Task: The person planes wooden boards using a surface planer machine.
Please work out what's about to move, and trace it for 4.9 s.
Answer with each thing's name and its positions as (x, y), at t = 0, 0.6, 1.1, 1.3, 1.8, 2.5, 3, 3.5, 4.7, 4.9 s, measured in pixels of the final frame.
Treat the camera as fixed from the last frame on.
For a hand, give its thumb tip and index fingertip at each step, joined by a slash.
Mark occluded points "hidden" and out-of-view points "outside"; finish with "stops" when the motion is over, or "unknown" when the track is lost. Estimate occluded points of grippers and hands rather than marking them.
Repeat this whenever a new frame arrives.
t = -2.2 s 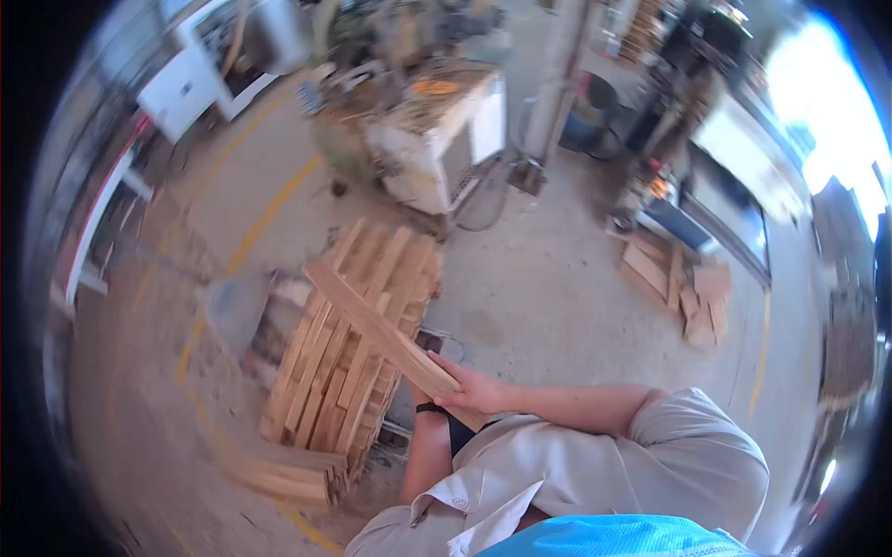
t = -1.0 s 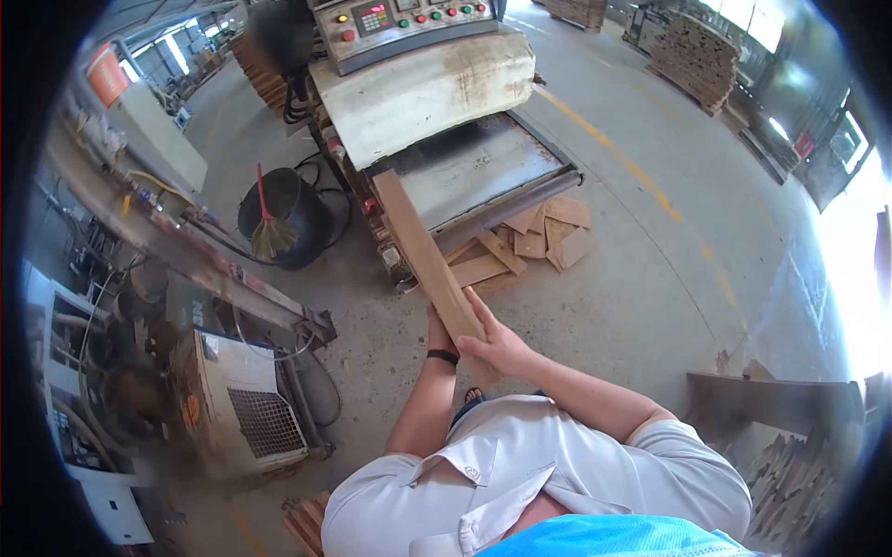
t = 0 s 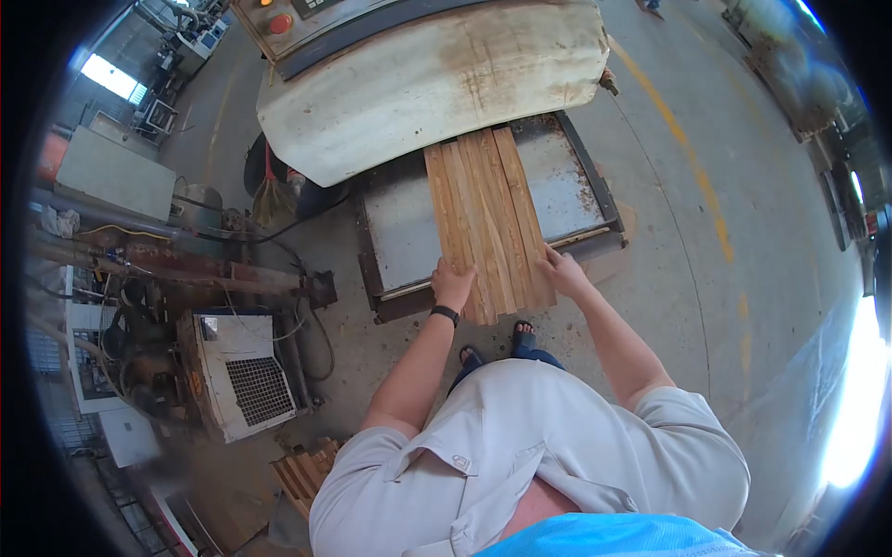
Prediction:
bundle of wooden boards: (491, 223) (480, 208) (471, 176) (468, 175) (470, 167) (470, 162) (460, 154) (450, 174) hidden hidden
left hand: (474, 270)/(444, 261) (481, 308)/(463, 267) (456, 258)/(447, 235) (436, 269)/(427, 253) (434, 279)/(426, 266) (434, 317)/(423, 308) (429, 359)/(414, 350) (403, 459)/(391, 454) (368, 552)/(372, 552) outside
right hand: (536, 266)/(547, 242) (495, 320)/(495, 270) (481, 254)/(480, 208) (477, 238)/(476, 194) (471, 210)/(471, 168) (454, 224)/(443, 190) (464, 182)/(483, 164) (442, 187)/(456, 175) (313, 486)/(309, 483) (330, 489)/(327, 487)

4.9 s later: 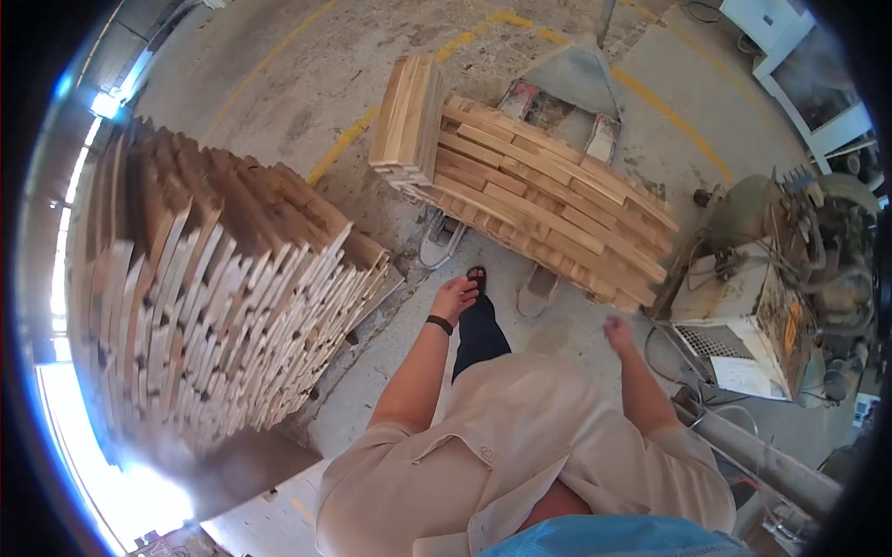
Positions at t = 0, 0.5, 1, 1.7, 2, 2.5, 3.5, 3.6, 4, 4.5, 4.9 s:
bundle of wooden boards: (422, 114) (422, 114) (422, 113) (437, 152) (438, 159) (472, 163) (617, 530) outside outside outside outside
left hand: (468, 279)/(469, 277) (412, 190)/(421, 192) (403, 177)/(417, 171) (436, 197)/(446, 208) (446, 203)/(453, 205) (469, 225)/(480, 228) (574, 484)/(566, 488) (572, 512)/(562, 515) outside outside outside
right hand: (604, 324)/(608, 315) (468, 228)/(471, 206) (402, 168)/(402, 146) (427, 189)/(436, 167) (427, 186)/(442, 162) (444, 199)/(474, 175) (518, 550)/outside outside outside outside outside

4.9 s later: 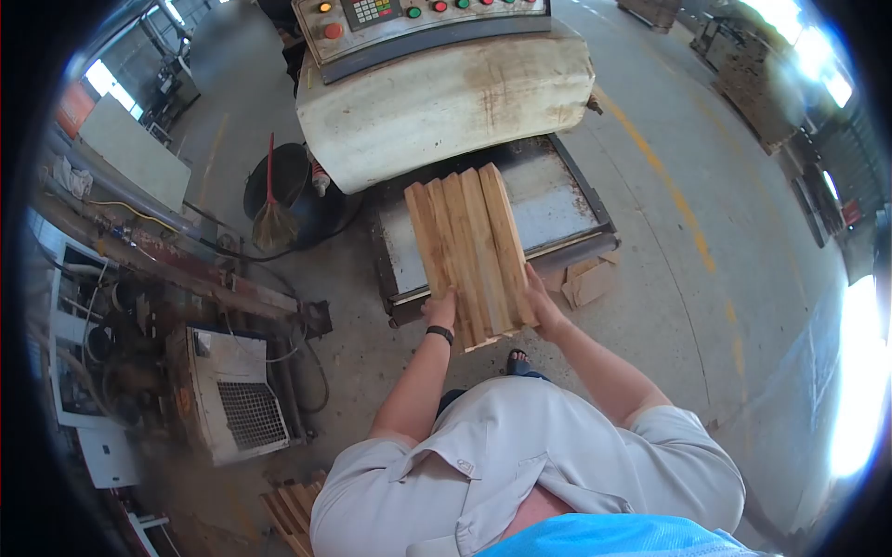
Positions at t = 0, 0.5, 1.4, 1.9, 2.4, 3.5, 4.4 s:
bundle of wooden boards: (471, 253) (490, 224) (462, 185) (467, 161) (471, 161) (431, 224) hidden
left hand: (453, 286)/(435, 299) (473, 297)/(448, 277) (465, 268)/(455, 248) (453, 252)/(443, 242) (433, 293)/(424, 286) (411, 452)/(389, 443) outside
right hand: (524, 289)/(524, 266) (520, 303)/(524, 265) (478, 255)/(476, 215) (471, 222)/(471, 184) (467, 203)/(466, 169) (423, 446)/(411, 445) (368, 459)/(370, 456)

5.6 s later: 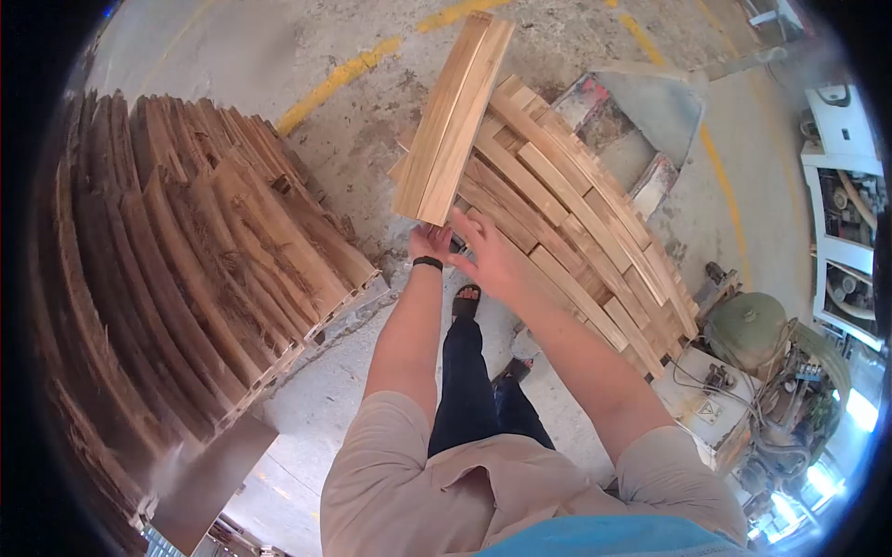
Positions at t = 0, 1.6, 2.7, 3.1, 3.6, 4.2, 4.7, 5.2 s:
bundle of wooden boards: (466, 120) (482, 214) (626, 457) outside outside outside outside outside
left hand: (417, 223)/(432, 217) (467, 228)/(484, 232) (574, 430)/(568, 437) (547, 524)/(535, 524) outside outside outside outside
right hand: (454, 257)/(461, 208) (481, 305)/(515, 263) outside/(597, 551) outside unknown

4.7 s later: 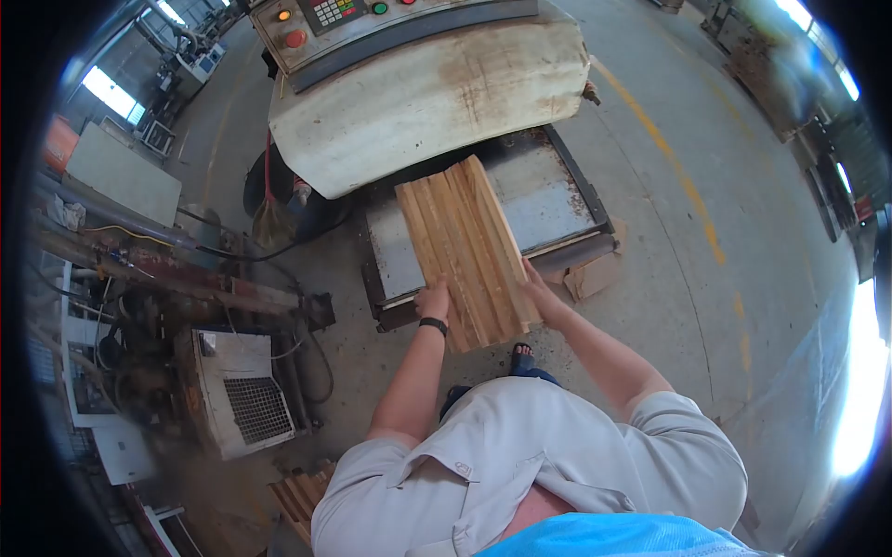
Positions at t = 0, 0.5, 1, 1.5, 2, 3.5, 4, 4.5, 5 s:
bundle of wooden boards: (466, 251) (463, 235) (456, 216) (455, 179) (456, 170) (426, 206) hidden hidden hidden
left hand: (441, 275)/(427, 289) (470, 317)/(439, 281) (465, 306)/(447, 260) (459, 251)/(442, 210) (455, 236)/(433, 201) (399, 517)/(385, 518) outside outside outside
right hand: (520, 285)/(522, 259) (507, 320)/(507, 274) (474, 305)/(478, 258) (465, 240)/(470, 200) unknown

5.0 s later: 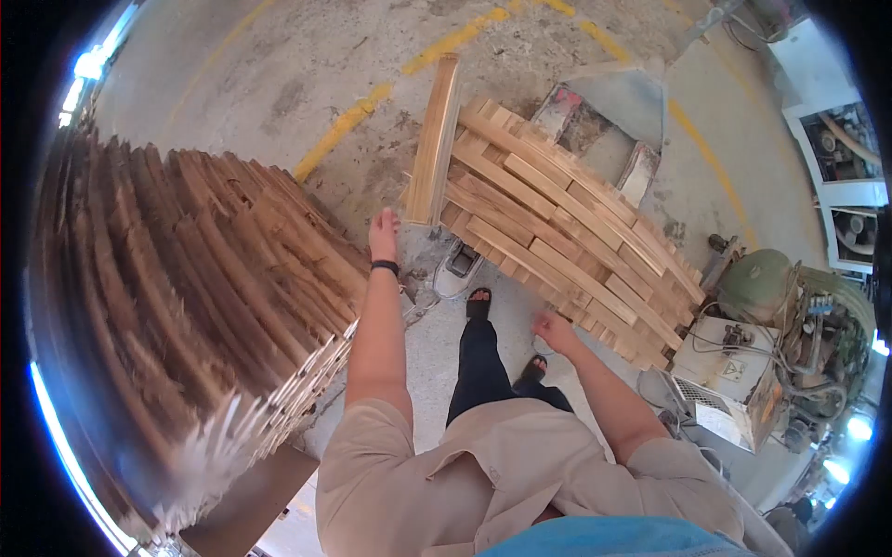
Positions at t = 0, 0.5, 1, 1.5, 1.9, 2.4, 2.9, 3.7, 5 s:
bundle of wooden boards: (433, 139) (434, 140) (446, 158) (453, 186) (469, 207) (582, 254) (630, 500) outside outside
left hand: (386, 206)/(391, 211) (418, 195)/(428, 203) (439, 221)/(456, 229) (446, 200)/(462, 204) (461, 221)/(480, 227) (568, 268)/(577, 289) (597, 485)/(581, 493) outside outside
right hand: (533, 328)/(538, 314) (427, 212)/(437, 175) (434, 223)/(446, 188) (453, 246)/(467, 210) (470, 288)/(486, 252) (555, 397)/(594, 365) outside outside outside

